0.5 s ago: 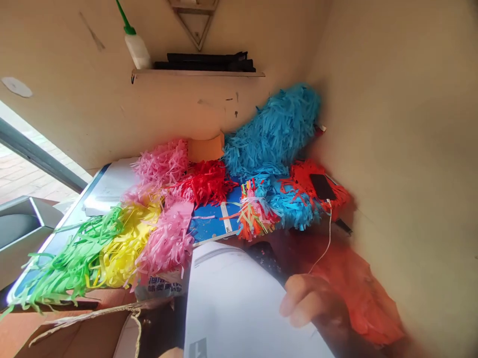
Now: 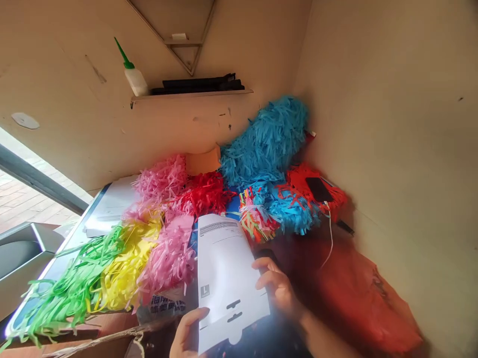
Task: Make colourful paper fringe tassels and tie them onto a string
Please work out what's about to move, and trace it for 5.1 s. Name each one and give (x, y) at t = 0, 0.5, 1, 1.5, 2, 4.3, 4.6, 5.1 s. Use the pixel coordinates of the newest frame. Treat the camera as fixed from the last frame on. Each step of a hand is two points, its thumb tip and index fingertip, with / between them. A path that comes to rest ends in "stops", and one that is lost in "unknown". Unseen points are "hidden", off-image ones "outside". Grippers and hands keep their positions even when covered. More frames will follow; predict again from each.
white printed paper packaging sleeve: (228, 278) (220, 260) (223, 259) (215, 267) (212, 269) (209, 269) (216, 259) (259, 237)
right hand: (259, 299)/(257, 292) (251, 286)/(257, 291) (246, 287)/(255, 284) (245, 296)/(255, 298) (247, 300)/(254, 299) (247, 288)/(247, 282) (249, 281)/(245, 285) (243, 290)/(234, 293)

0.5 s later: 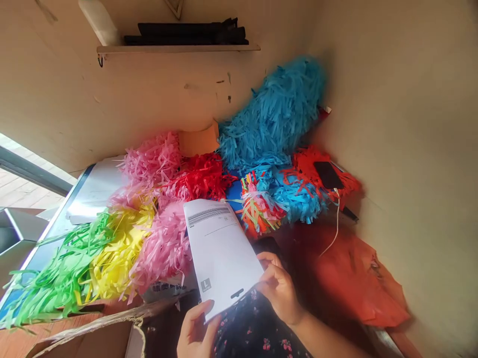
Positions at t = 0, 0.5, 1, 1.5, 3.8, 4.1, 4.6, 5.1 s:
white printed paper packaging sleeve: (220, 254) (222, 251) (214, 257) (211, 260) (207, 261) (216, 251) (265, 231) (265, 272)
left hand: (219, 311)/(209, 306) (226, 302)/(211, 307) (233, 293)/(231, 287) (229, 293)/(232, 293) (231, 303)/(226, 301) (223, 309)/(221, 302) unknown
right hand: (256, 284)/(262, 288) (248, 280)/(258, 276) (247, 287)/(258, 290) (248, 291)/(256, 291) (249, 281)/(249, 273) (253, 277)/(248, 279) (247, 292)/(236, 291) unknown

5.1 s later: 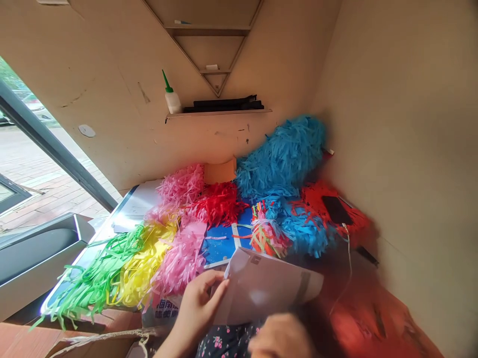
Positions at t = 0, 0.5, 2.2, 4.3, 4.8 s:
white printed paper packaging sleeve: (269, 288) (254, 315) (263, 295) hidden hidden
brown cardboard sheet: (220, 171) (220, 171) (220, 171) (225, 204) (287, 337)
left hand: (230, 282)/(230, 288) (235, 275)/(231, 280) (239, 263)/(236, 274) unknown

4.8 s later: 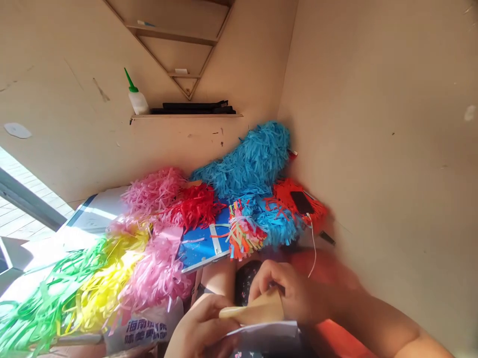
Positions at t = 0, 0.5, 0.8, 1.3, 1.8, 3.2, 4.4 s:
white printed paper packaging sleeve: hidden (252, 309) (243, 312) (244, 312) (242, 315) (243, 309) (237, 285)
brown cardboard sheet: (258, 311) (247, 294) (237, 299) (239, 298) (240, 299) (236, 291) (215, 269)
right hand: (262, 308)/(263, 297) (240, 279)/(241, 285) (230, 282)/(229, 292) (225, 283)/(227, 289) (221, 288)/(227, 290) (226, 286)/(229, 288) (221, 278)/(229, 272)

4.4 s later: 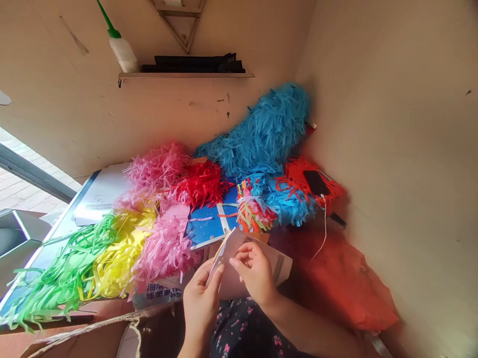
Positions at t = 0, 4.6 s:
white printed paper packaging sleeve: (246, 266) (228, 222)
brown cardboard sheet: (223, 247) (202, 160)
left hand: (222, 266)/(223, 261) (214, 246)/(222, 228)
right hand: (230, 259)/(238, 252) (231, 266)/(231, 272)

